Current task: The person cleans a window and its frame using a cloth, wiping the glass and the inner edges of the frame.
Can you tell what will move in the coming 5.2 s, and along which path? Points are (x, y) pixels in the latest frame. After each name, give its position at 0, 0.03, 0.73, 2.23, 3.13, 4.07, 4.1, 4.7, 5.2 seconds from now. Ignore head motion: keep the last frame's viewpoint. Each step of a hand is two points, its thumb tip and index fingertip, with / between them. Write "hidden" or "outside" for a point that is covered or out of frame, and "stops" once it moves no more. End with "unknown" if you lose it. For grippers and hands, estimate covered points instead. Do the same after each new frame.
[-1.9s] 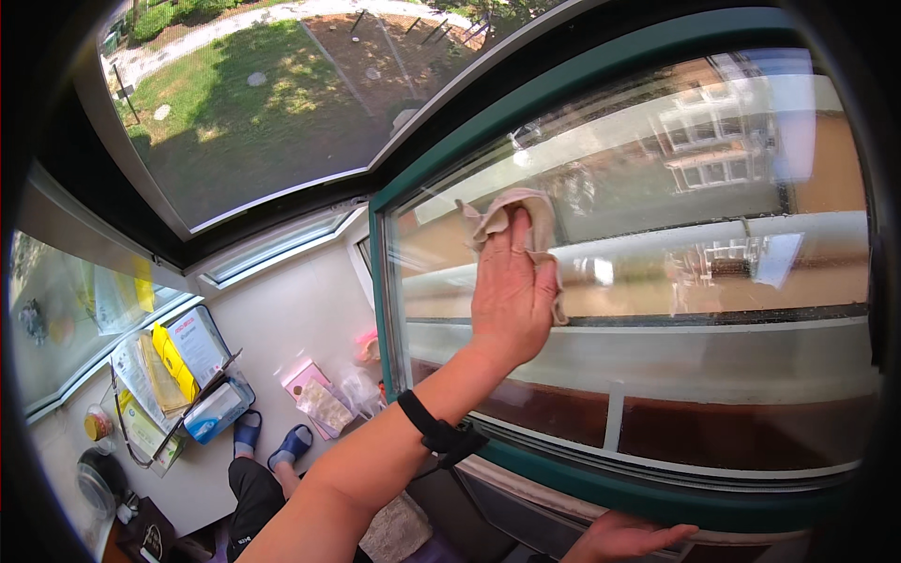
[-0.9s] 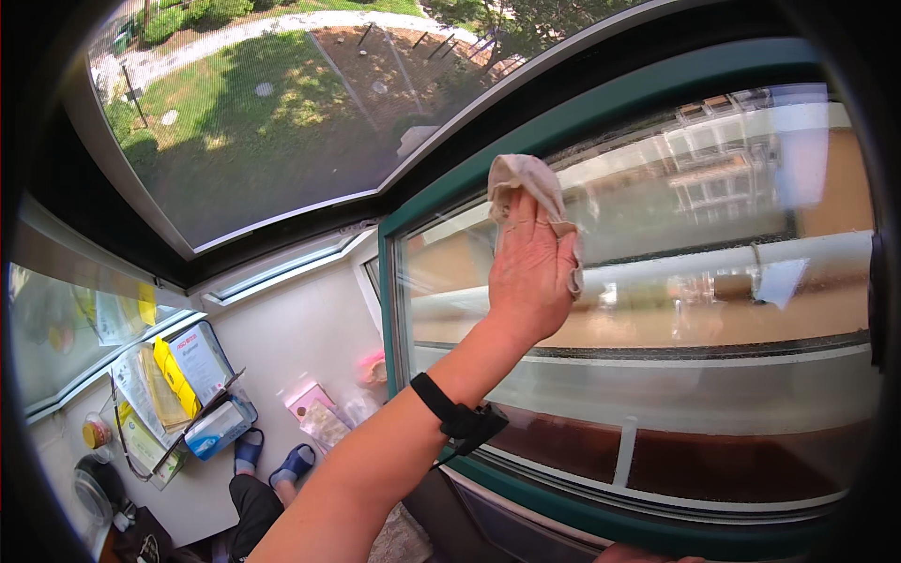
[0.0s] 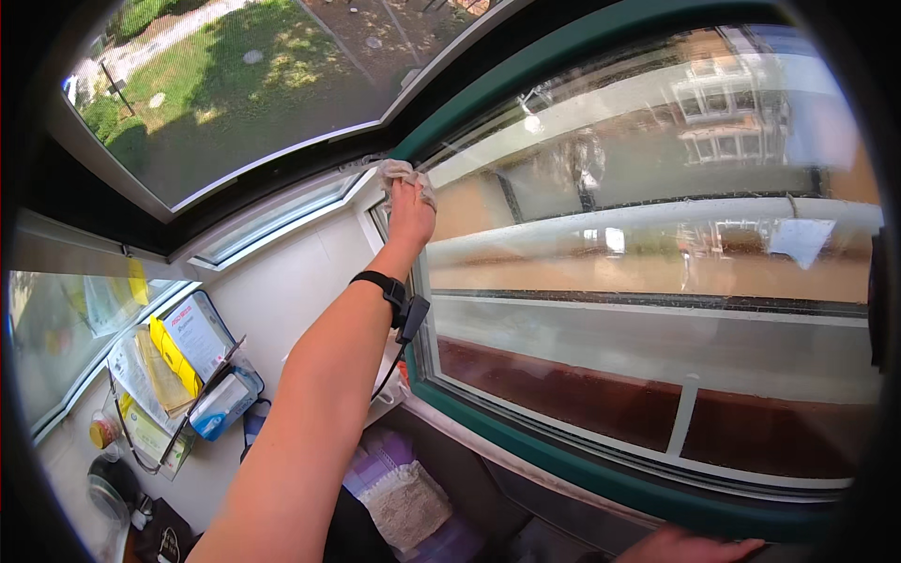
beige cleaning cloth: (405, 179) (403, 178) (430, 347) (802, 420) (858, 275) hidden hidden (625, 146) hidden
left hand: (422, 182)/(416, 169) (418, 181)/(413, 169) (450, 341)/(440, 330) (774, 512)/(799, 465) unknown
right hand: (746, 535)/(761, 504) (753, 533)/(763, 500) (759, 527)/(766, 482) (714, 502)/(717, 453) (693, 504)/(693, 454) (703, 509)/(719, 464) (704, 509)/(720, 463) (709, 499)/(723, 449) (719, 516)/(727, 462)

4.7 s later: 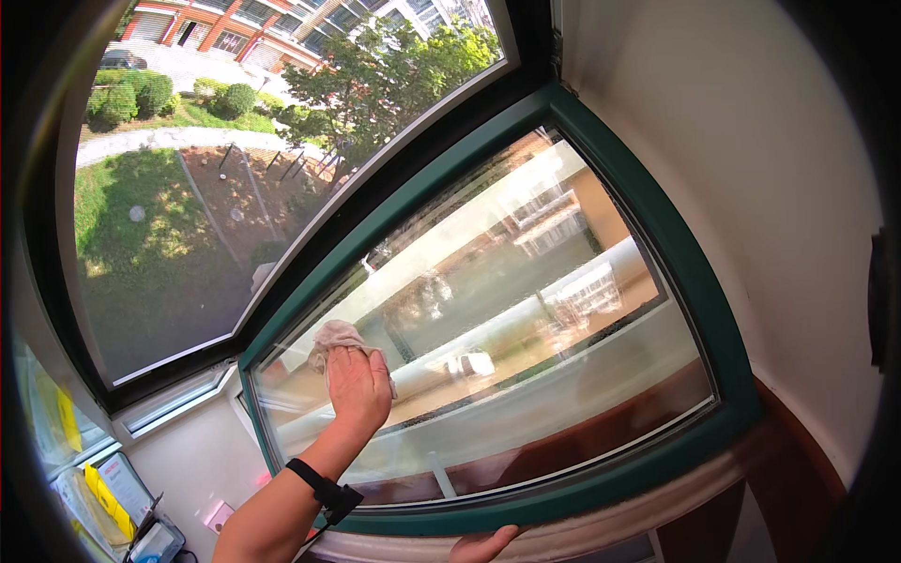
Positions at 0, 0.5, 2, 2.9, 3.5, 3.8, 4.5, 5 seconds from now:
beige cleaning cloth: (341, 343) (528, 169) (267, 419) (312, 508) (295, 509) stops
left hand: (385, 356)/(358, 332) (589, 208)/(561, 157) (285, 428)/(283, 425) (334, 509)/(330, 514) (313, 509)/(299, 506) (302, 505)/(298, 506) (295, 504)/(296, 511) (298, 503)/(300, 513)
right hand: (511, 523)/(521, 490) (530, 531)/(529, 497) (562, 528)/(583, 501) (559, 516)/(569, 483) (562, 515)/(576, 482) (552, 521)/(567, 486) (421, 541)/(440, 511) (369, 526)/(410, 510)

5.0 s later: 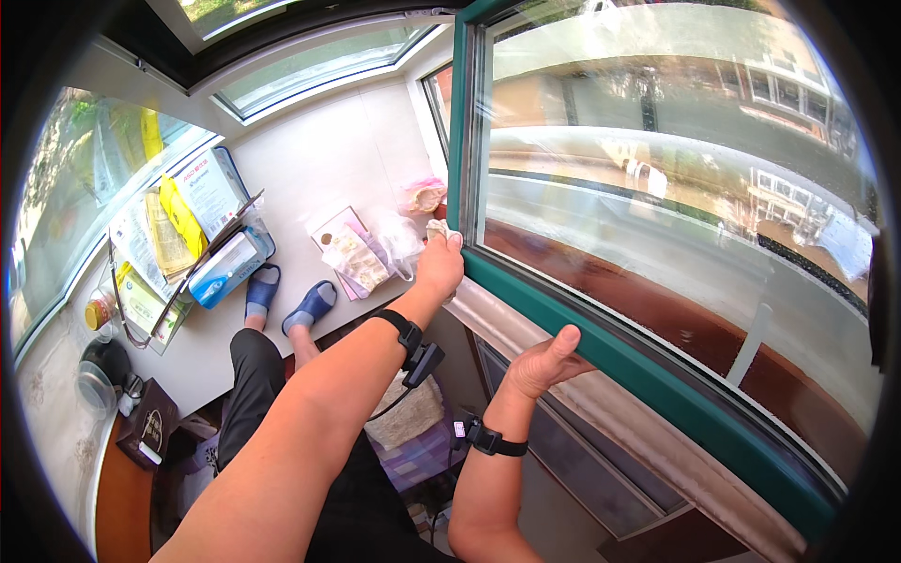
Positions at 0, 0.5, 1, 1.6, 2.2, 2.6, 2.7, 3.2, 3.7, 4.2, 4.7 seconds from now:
beige cleaning cloth: (439, 232) (442, 242) (443, 226) (458, 222) (453, 208) (450, 209) (452, 211) (454, 215) (451, 200) (452, 221) (458, 218)
left hand: (455, 233)/(449, 247) (458, 238)/(458, 240) (439, 222)/(452, 224) (459, 247)/(464, 239) (449, 229)/(450, 224) (446, 232)/(446, 225) (445, 231)/(446, 222) (457, 217)/(460, 207) (460, 198)/(454, 185) (448, 232)/(456, 229) (455, 222)/(460, 217)
right hand: (574, 330)/(620, 326) (560, 312)/(595, 310) (559, 315)/(591, 314) (557, 307)/(593, 312) (550, 285)/(589, 303) (553, 285)/(593, 303) (556, 285)/(596, 305) (576, 309)/(609, 314) (583, 287)/(612, 295) (578, 297)/(611, 301) (575, 300)/(609, 306)

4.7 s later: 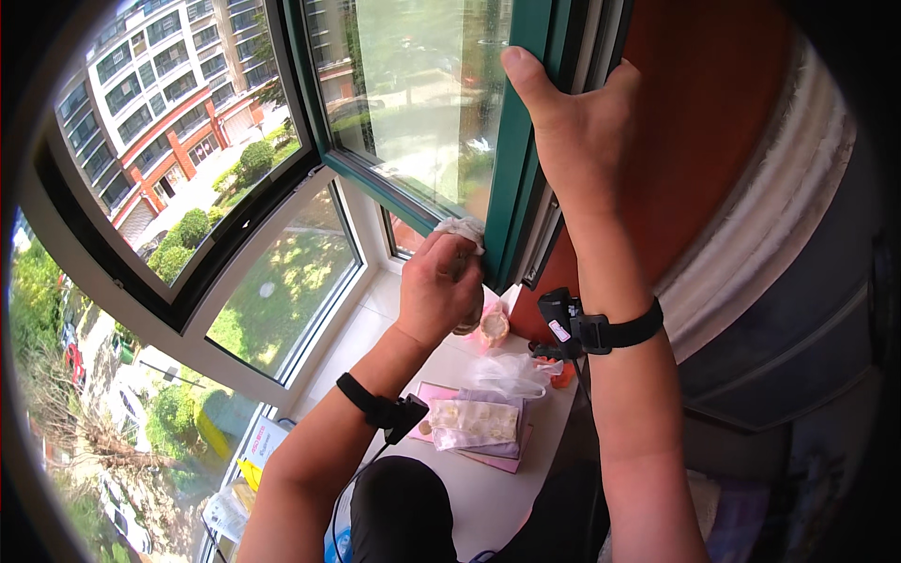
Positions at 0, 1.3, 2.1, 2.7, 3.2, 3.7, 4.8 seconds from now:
beige cleaning cloth: (462, 246) (328, 166) (336, 188) (371, 221) (395, 231) (333, 182) (326, 158)
left hand: (464, 254)/(461, 243) (328, 159)/(330, 154) (325, 168)/(326, 164) (364, 186)/(361, 190) (378, 197)/(376, 196) (326, 167)/(326, 160) (327, 157)/(327, 156)
right hand: (503, 52)/(576, 56) (514, 51)/(571, 54) (511, 63)/(571, 58) (509, 64)/(577, 60) (515, 67)/(576, 59) (525, 56)/(577, 49) (531, 32)/(577, 52)

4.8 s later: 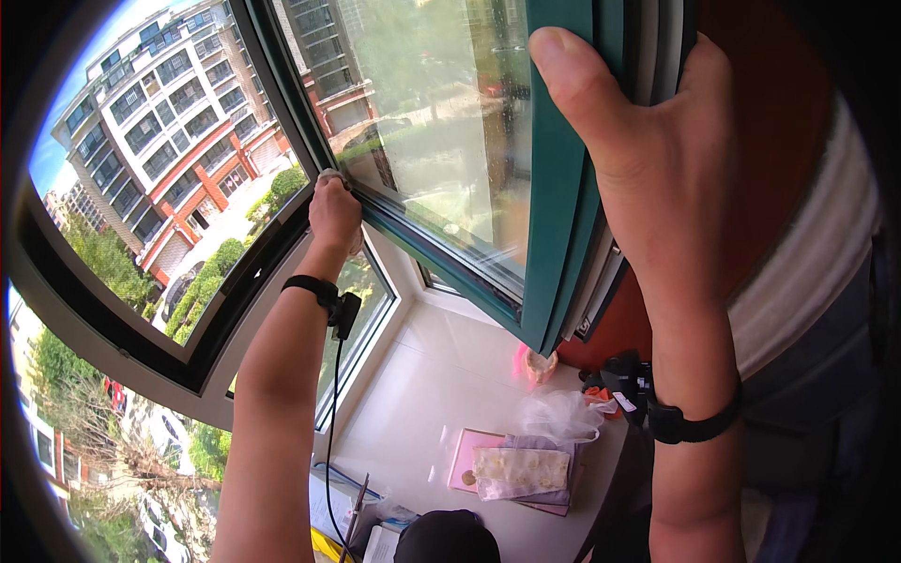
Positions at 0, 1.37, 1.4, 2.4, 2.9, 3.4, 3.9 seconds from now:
beige cleaning cloth: (339, 193) (361, 220) (361, 214) (354, 225) (327, 208) (345, 223) (409, 251)
left hand: (340, 192)/(340, 189) (345, 200)/(347, 204) (342, 197)/(344, 200) (330, 200)/(332, 193) (301, 190)/(301, 181) (325, 198)/(330, 194) (376, 225)/(382, 226)
right hand: outside/(628, 20) (572, 54)/(638, 35) (585, 57)/(645, 37) (522, 37)/(640, 45) (546, 61)/(666, 58) (499, 43)/(652, 24) (541, 28)/(665, 29)

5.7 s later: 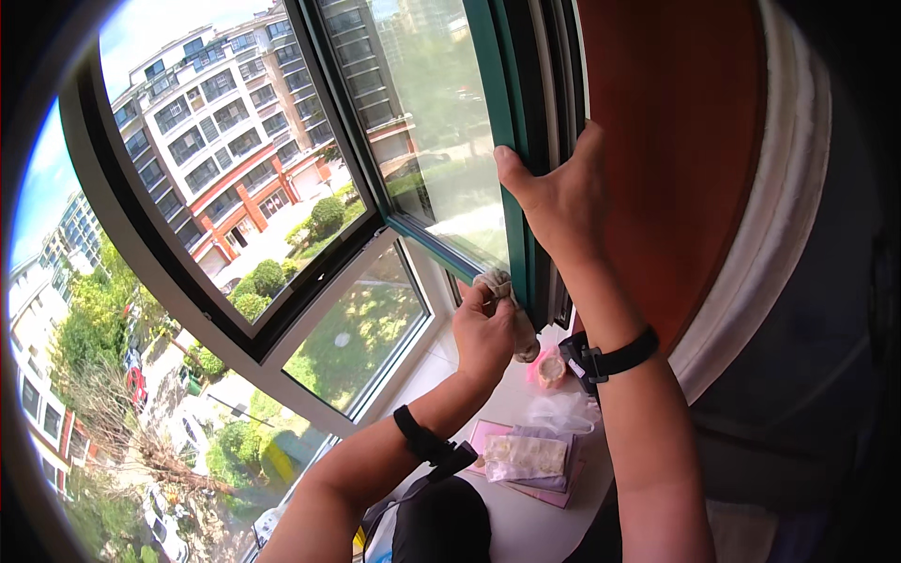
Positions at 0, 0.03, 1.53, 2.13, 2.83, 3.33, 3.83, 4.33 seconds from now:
beige cleaning cloth: (507, 307) (505, 306) (394, 212) (486, 290) (436, 362) (407, 399) (400, 403) (420, 388)
left hand: (504, 294)/(504, 282) (503, 294)/(503, 281) (393, 217)/(391, 211) (487, 286)/(479, 282) (432, 336)/(444, 325) (402, 374)/(409, 370) (397, 376)/(404, 380) (419, 365)/(424, 366)
right hand: (501, 151)/(573, 129) (501, 152)/(573, 129) (507, 146)/(570, 119) (508, 149)/(575, 129) (502, 158)/(576, 130) (512, 152)/(577, 118) (518, 146)/(581, 115) (521, 146)/(578, 120)

